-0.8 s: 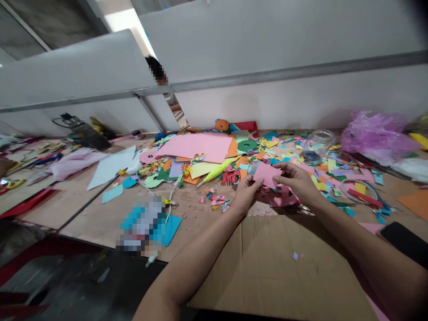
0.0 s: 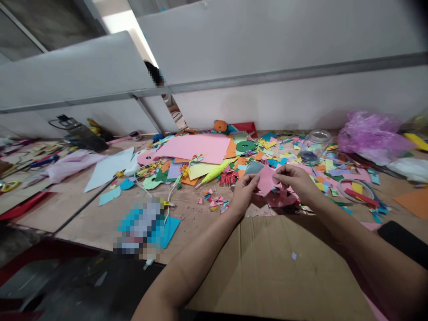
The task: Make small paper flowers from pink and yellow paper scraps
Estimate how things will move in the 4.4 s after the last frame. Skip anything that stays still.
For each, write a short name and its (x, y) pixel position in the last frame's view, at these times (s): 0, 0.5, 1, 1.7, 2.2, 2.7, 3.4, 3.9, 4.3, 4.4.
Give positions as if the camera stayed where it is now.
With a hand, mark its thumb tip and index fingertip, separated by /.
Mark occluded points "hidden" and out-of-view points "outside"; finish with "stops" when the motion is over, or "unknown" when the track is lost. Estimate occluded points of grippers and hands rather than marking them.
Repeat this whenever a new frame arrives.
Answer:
small pink paper piece: (266, 180) (253, 170) (257, 175) (273, 162) (276, 163) (267, 167) (261, 173) (263, 173) stops
light blue paper piece: (254, 168) hidden hidden (255, 205) (233, 188) (229, 184) stops
left hand: (262, 176)/(261, 180) (252, 171)/(252, 173) (260, 177)/(258, 174) (248, 172)/(249, 175) (266, 210)/(269, 188) (266, 171)/(272, 181) (264, 179)/(263, 185) (266, 179)/(269, 186) stops
right hand: (273, 176)/(278, 177) (271, 173)/(270, 174) (273, 181)/(265, 174) (279, 167)/(281, 167) (281, 166)/(284, 165) (276, 175)/(274, 174) (273, 181)/(269, 180) (268, 179)/(271, 183) stops

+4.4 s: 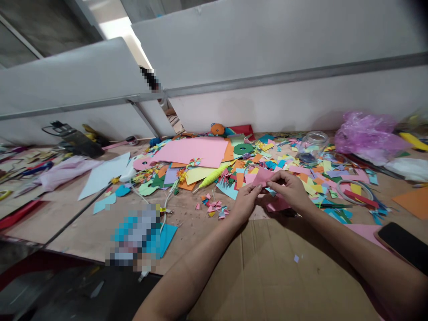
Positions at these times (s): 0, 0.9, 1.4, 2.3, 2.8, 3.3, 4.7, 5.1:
small pink paper piece: (263, 177) (263, 180) (268, 183) (264, 180) (264, 184) (270, 184) (264, 178) (265, 178)
left hand: (266, 184)/(268, 191) (262, 182)/(259, 190) (266, 186)/(263, 192) (265, 184)/(262, 193) (262, 183)/(260, 191) stops
right hand: (267, 182)/(271, 185) (263, 189)/(267, 191) (267, 184)/(266, 176) (274, 187)/(269, 188) (271, 184)/(266, 180) (265, 185)/(268, 185) stops

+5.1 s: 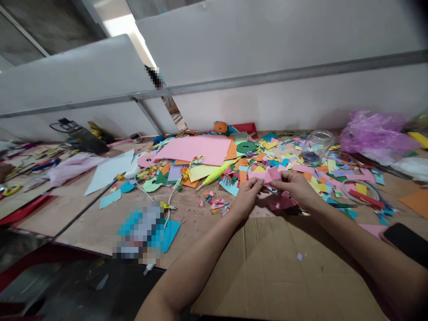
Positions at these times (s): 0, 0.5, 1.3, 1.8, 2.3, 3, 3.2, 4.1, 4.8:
small pink paper piece: (269, 177) (269, 177) (274, 179) (278, 179) (276, 179) (274, 179) (273, 180) (264, 175) (268, 174)
left hand: (266, 179)/(266, 187) (265, 180)/(261, 190) (268, 182)/(268, 190) (272, 184)/(269, 192) (275, 187)/(268, 192) (272, 184)/(267, 189) (269, 182)/(264, 187) stops

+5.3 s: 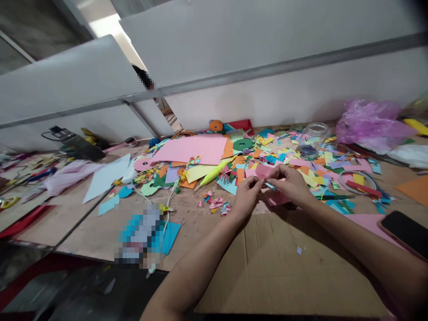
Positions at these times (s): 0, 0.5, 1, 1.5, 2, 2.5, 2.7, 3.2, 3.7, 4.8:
right hand: (267, 180)/(270, 179) (265, 178)/(271, 180) (266, 176)/(272, 179) (269, 173)/(269, 160) (266, 180)/(265, 183) (264, 181)/(267, 184) (264, 180)/(269, 182) (266, 179)/(270, 181) (267, 176)/(270, 171) (266, 175)/(274, 181)

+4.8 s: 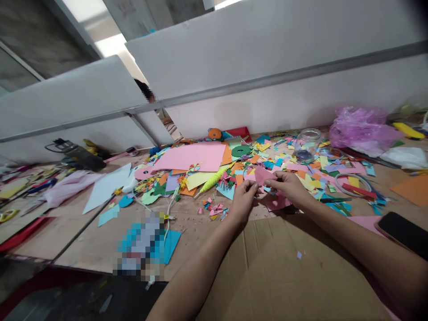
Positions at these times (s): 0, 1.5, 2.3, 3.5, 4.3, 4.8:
right hand: (263, 180)/(272, 186) (270, 184)/(266, 184) (272, 186)/(265, 187) (267, 177)/(273, 182) (263, 184)/(266, 183) (263, 187)/(269, 186)

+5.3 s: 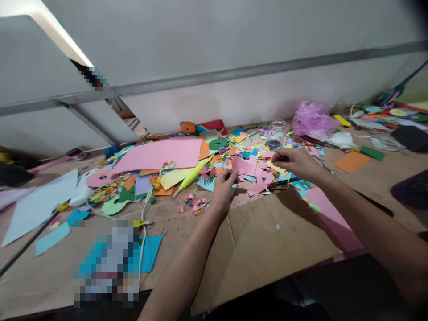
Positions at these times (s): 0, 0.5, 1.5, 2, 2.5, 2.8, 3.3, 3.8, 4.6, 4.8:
small metal scissors: (282, 183) (272, 193) (251, 164) (243, 166) (243, 175) (245, 175) (245, 176) (245, 173) hidden hidden
left hand: (240, 171)/(236, 177) (239, 171)/(237, 176) (235, 168)/(234, 174) (233, 167)/(233, 173) (240, 170)/(237, 173) (242, 171)/(239, 174) (243, 172)/(240, 174) (241, 172)/(240, 177) (246, 174)/(245, 179) (249, 176)/(247, 182)
right hand: (274, 163)/(273, 164) (279, 190)/(277, 191) (265, 165)/(262, 158) (254, 168)/(251, 168) (253, 171)/(251, 181) (253, 171)/(251, 181) (252, 170)/(252, 181) (253, 171)/(253, 182) (252, 171)/(259, 183) (251, 172)/(256, 181)

